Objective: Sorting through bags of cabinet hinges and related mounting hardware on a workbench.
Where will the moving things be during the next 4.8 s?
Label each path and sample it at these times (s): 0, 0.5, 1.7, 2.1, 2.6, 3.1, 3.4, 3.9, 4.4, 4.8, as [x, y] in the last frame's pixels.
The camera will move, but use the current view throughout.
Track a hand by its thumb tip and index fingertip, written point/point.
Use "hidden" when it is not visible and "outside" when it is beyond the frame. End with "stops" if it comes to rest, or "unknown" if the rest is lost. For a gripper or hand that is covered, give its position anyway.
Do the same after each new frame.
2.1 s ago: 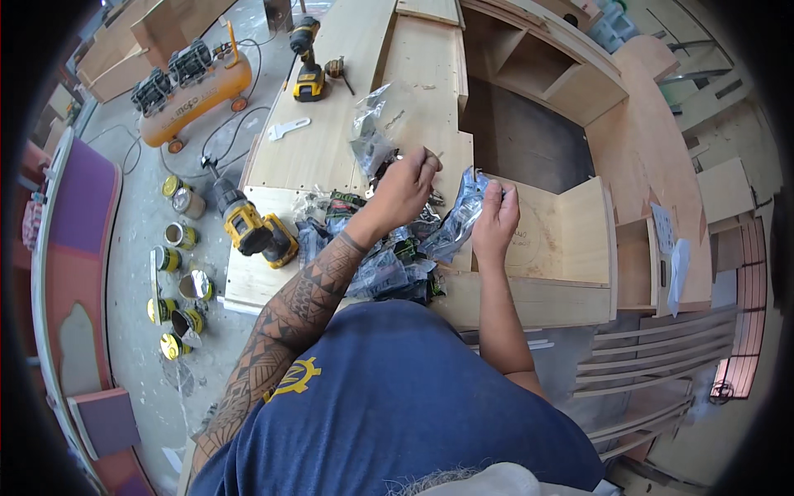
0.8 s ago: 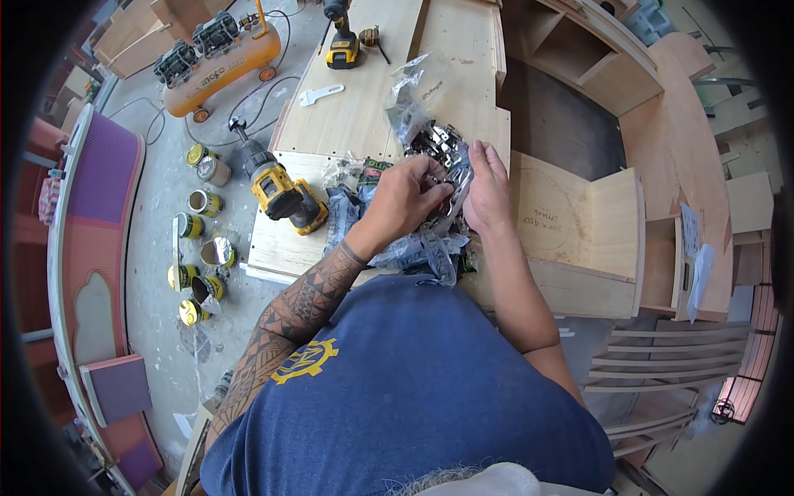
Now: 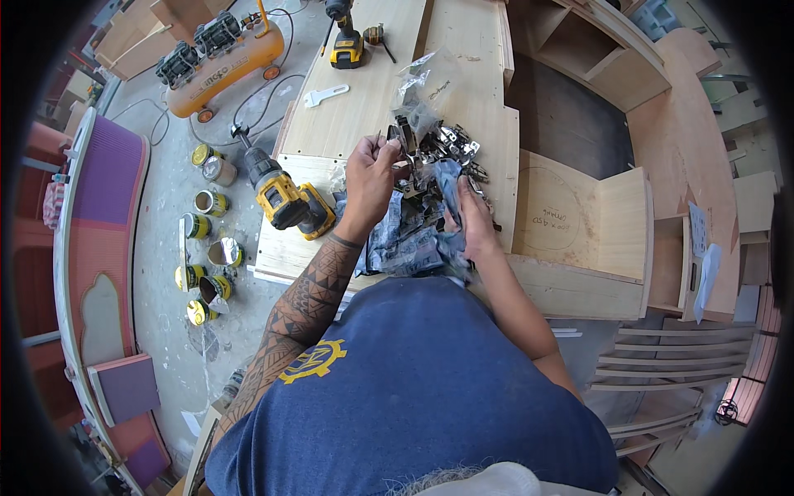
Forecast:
clear plastic bag of metal mounting plates: [419, 104] [419, 104] [419, 104] [419, 104] [411, 100] [433, 109] [433, 122] [456, 142] [482, 136] [482, 136]
bluish plastic hinge packet: [448, 192] [422, 227] [412, 243] hidden hidden hidden hidden hidden hidden hidden
silver cabinet hinge: [404, 146] [398, 160] [449, 139] hidden hidden hidden hidden hidden hidden hidden
bluish plastic hinge packet: hidden hidden hidden hidden hidden hidden hidden [443, 152] [460, 149] [459, 159]
left hand: [396, 138]/[395, 144] [383, 142]/[381, 148] [451, 144]/[447, 137] [445, 225]/[435, 216] [417, 233]/[411, 220] [420, 226]/[414, 215] [426, 197]/[418, 188] [440, 154]/[426, 128] [443, 133]/[435, 118] [446, 132]/[442, 130]
right hand: [458, 176]/[440, 177] [426, 201]/[431, 192] [413, 247]/[414, 220] [460, 136]/[455, 135] [406, 121]/[402, 114] [455, 86]/[460, 90] [458, 119]/[459, 116] [468, 122]/[474, 126] [482, 122]/[488, 129] [474, 129]/[477, 133]

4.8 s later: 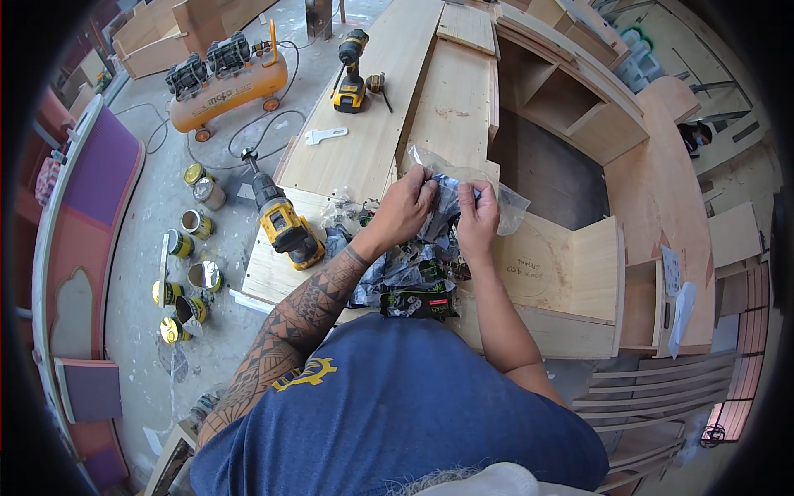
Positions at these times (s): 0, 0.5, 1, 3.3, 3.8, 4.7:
bluish plastic hinge packet: [443, 206] [445, 204] [445, 208] [446, 237] [428, 236] [402, 256]
left hand: [433, 181]/[430, 179] [434, 194]/[428, 188] [435, 203]/[427, 202] [445, 257]/[445, 247] [424, 211]/[414, 215] [374, 197]/[378, 203]
right hand: [458, 180]/[460, 183] [447, 192]/[454, 192] [449, 200]/[453, 195] [454, 199]/[450, 203] [439, 196]/[436, 203] [421, 226]/[409, 223]

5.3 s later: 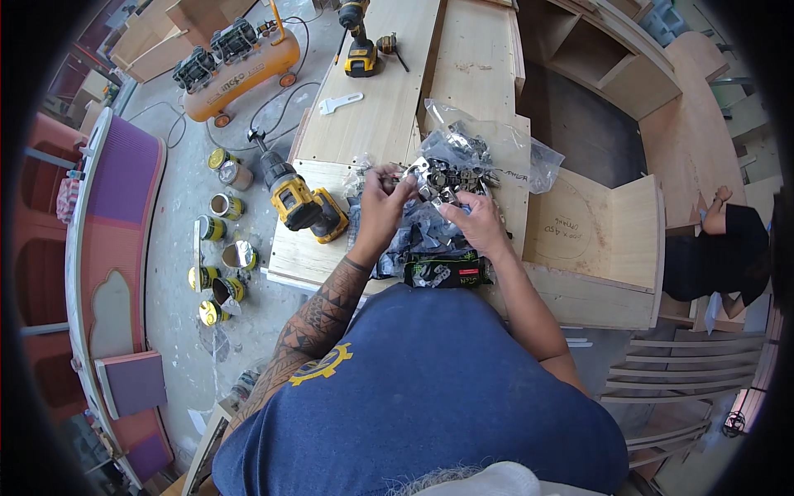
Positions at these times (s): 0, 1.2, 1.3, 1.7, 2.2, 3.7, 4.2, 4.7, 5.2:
clear plastic bag of metal mounting plates: [474, 140] [474, 140] [474, 140] [474, 140] [474, 140] [483, 141] [453, 149] [451, 132] [451, 132]
silver cabinet hinge: [431, 180] [478, 198] [488, 196] hidden hidden hidden hidden hidden hidden
bluish plastic hinge packet: hidden hidden hidden [481, 198] [442, 181] [443, 150] [502, 137] [477, 161] [459, 186]
left hand: [408, 173]/[402, 169] [371, 162]/[364, 156] [386, 164]/[377, 154] [475, 221]/[473, 191] [450, 187]/[451, 185] [445, 145]/[432, 120] [410, 163]/[407, 160] [459, 153]/[454, 156] [454, 163]/[447, 156]
right hand: [443, 201]/[444, 207] [477, 197]/[487, 204] [484, 190]/[498, 192] [482, 171]/[480, 169] [480, 152]/[482, 146] [447, 155]/[448, 135] [493, 136]/[493, 120] [481, 161]/[469, 149] [458, 172]/[455, 162]

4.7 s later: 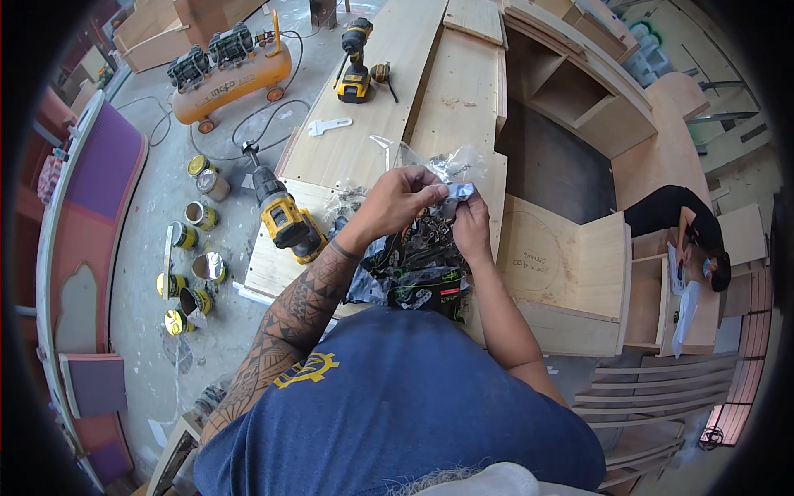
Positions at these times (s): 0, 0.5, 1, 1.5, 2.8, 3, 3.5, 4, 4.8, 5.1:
bluish plastic hinge packet: [457, 196] [439, 218] [436, 214] [438, 224] [445, 221] [444, 201] [439, 212] [444, 195] [469, 239] [461, 208]
silver cabinet hinge: hidden hidden hidden hidden hidden hidden hidden [429, 205] [361, 176] [380, 196]
left hand: [442, 188]/[435, 190] [436, 196]/[430, 190] [419, 199]/[420, 188] [424, 210]/[421, 205] [443, 185]/[431, 198] [440, 182]/[427, 196] [429, 176]/[425, 185] [437, 208]/[434, 202] [333, 169]/[341, 169] [379, 189]/[380, 182]
right hand: [459, 195]/[449, 183] [438, 205]/[436, 195] [446, 195]/[449, 195] [440, 205]/[446, 202] [468, 189]/[459, 184] [435, 207]/[446, 197] [466, 212]/[436, 213] [458, 195]/[452, 205] [481, 219]/[464, 226] [444, 204]/[443, 198]

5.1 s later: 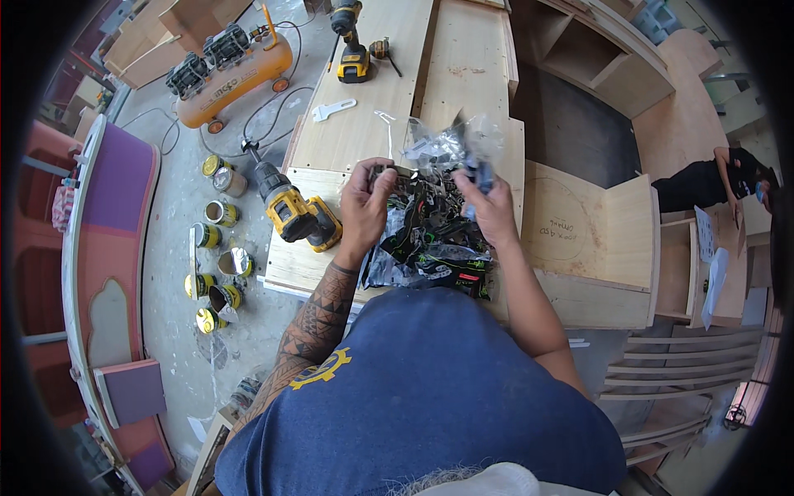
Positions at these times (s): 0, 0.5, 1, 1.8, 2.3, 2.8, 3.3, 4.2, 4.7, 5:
bluish plastic hinge packet: [478, 180] [535, 154] [470, 177] hidden hidden hidden hidden hidden hidden hidden
silver cabinet hinge: [391, 175] [423, 172] [440, 180] hidden hidden hidden hidden hidden hidden hidden
bunch of empty blue and black plastic wrappers: [422, 248] [422, 248] [422, 248] [396, 248] [387, 249] [413, 238] [428, 242] [414, 236] [417, 236] [421, 254]
left hand: [389, 168]/[390, 161] [433, 170]/[426, 165] [448, 185]/[442, 177] [356, 247]/[356, 242] [311, 260]/[307, 249] [428, 263]/[394, 218] [422, 270]/[418, 251] [416, 274]/[421, 253] [421, 250]/[406, 199] [427, 268]/[413, 214]
right hand: [460, 177]/[458, 170] [508, 162]/[506, 162] [452, 172]/[449, 165] [429, 282]/[438, 227] [424, 277]/[435, 237] [429, 273]/[435, 239] [429, 285]/[444, 245] [415, 281]/[411, 228] [419, 262]/[416, 247] [419, 258]/[424, 236]

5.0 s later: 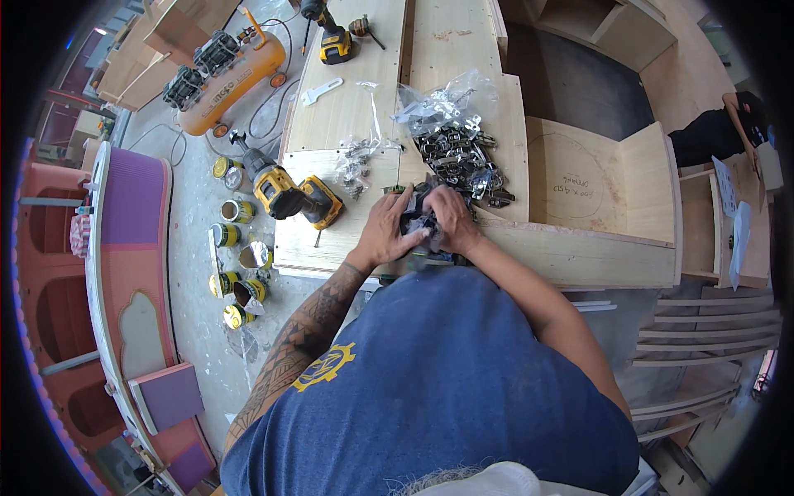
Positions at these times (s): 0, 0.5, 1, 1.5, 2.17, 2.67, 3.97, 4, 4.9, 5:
bunch of empty blue and black plastic wrappers: [421, 218] [428, 226] [437, 220] [433, 216] [444, 224] [445, 237] [349, 194] [348, 191] [380, 188] [378, 187]
small black plastic scrap: hidden hidden hidden [443, 251] hidden hidden [456, 260] [454, 258] [430, 171] [421, 173]
left hand: [431, 234]/[411, 181] [431, 249]/[420, 197] [436, 243]/[440, 198] [417, 239]/[415, 217] [437, 243]/[456, 205] [437, 260]/[450, 222] [359, 224]/[360, 212] [361, 221]/[362, 210] [365, 164]/[399, 157] [366, 161]/[402, 157]
right hand: [424, 224]/[426, 201] [431, 217]/[437, 202] [437, 210]/[431, 200] [450, 216]/[474, 203] [458, 217]/[460, 210] [457, 213]/[461, 210] [457, 261]/[457, 253] [458, 261]/[458, 253] [438, 172]/[438, 166] [430, 172]/[431, 165]

